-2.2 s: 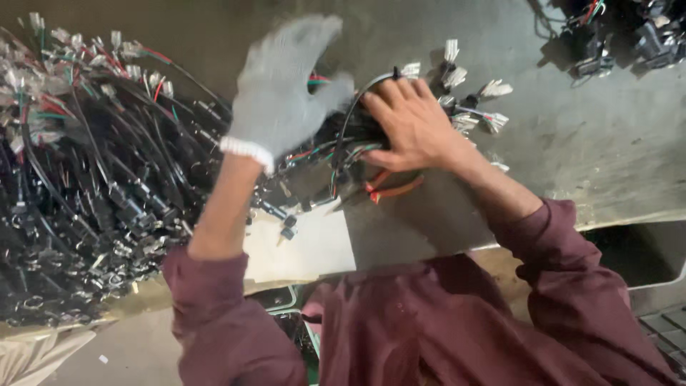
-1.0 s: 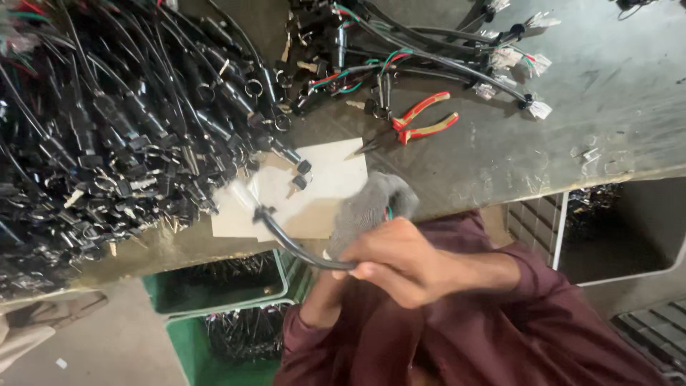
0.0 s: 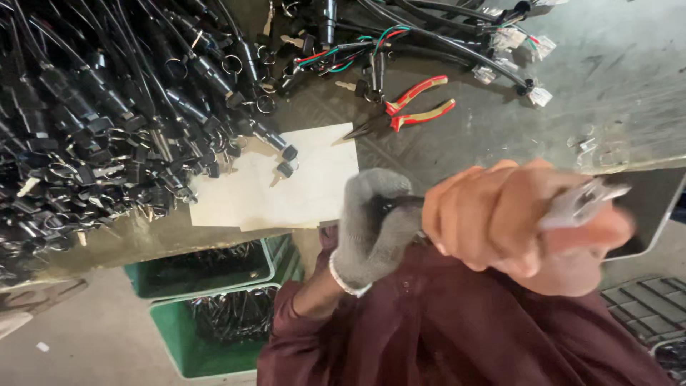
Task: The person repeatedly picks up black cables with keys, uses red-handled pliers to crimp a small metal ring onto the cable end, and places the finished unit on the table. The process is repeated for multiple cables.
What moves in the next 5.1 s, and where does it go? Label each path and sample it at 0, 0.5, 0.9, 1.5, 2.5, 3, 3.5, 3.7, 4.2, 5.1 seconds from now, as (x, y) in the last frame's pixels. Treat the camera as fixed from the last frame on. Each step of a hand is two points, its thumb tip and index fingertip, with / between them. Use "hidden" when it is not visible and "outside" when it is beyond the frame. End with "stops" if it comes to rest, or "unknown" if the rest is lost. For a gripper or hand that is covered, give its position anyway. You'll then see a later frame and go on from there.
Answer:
red-handled needle-nose pliers: (397, 116) (397, 116) (397, 116) (397, 116) (397, 116) (394, 119) (401, 173) (386, 178) (381, 173) (386, 185)
black key-switch cable with white connector: (416, 204) (332, 131) (312, 199) (305, 151) (301, 168) (284, 115) (367, 121) (372, 127) (336, 128) (379, 121)
left hand: (420, 227)/(408, 197) (355, 195)/(372, 187) (377, 191)/(356, 180) (363, 189)/(360, 167) (380, 191)/(383, 185) (345, 172)/(347, 149) (328, 187)/(368, 180) (344, 202)/(340, 165) (368, 208)/(326, 164) (363, 196)/(329, 159)
right hand: (639, 199)/(541, 243) (414, 127)/(385, 101) (386, 183)/(380, 152) (384, 179)/(373, 161) (382, 202)/(363, 180) (393, 156)/(408, 103) (393, 180)/(396, 161) (386, 183)/(384, 158) (369, 187)/(377, 160) (384, 194)/(389, 173)

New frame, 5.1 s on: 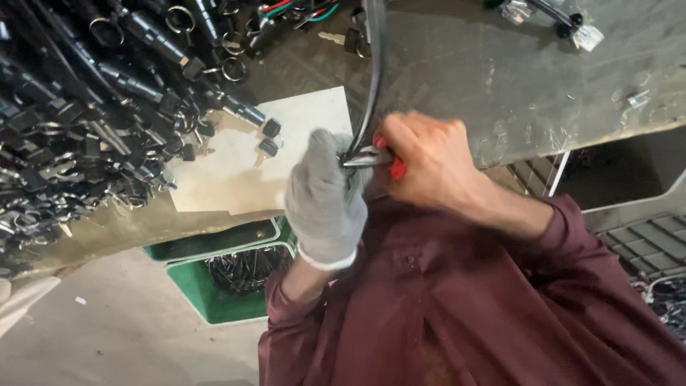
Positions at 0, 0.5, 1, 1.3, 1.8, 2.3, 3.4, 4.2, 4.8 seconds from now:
red-handled needle-nose pliers: (386, 158) (383, 146) (402, 90) stops
black key-switch cable with white connector: (376, 75) (388, 66) hidden hidden hidden hidden hidden hidden hidden
black key-switch cable with white connector: hidden hidden outside (457, 51) (328, 272) (323, 282) (456, 180) (265, 186) (239, 135)
left hand: (361, 166)/(316, 128) (364, 179)/(350, 155) (249, 151)/(180, 111) (411, 184)/(399, 146) (331, 192)/(336, 148) (375, 175)/(367, 120) (434, 186)/(423, 156) (358, 155)/(343, 143) (341, 156)/(325, 124)
right hand: (385, 161)/(390, 138) (373, 146)/(372, 114) outside (422, 160)/(421, 137) (355, 329)/(328, 309) (340, 279)/(316, 262) outside/(613, 134) (383, 156)/(361, 117) (372, 153)/(357, 125)

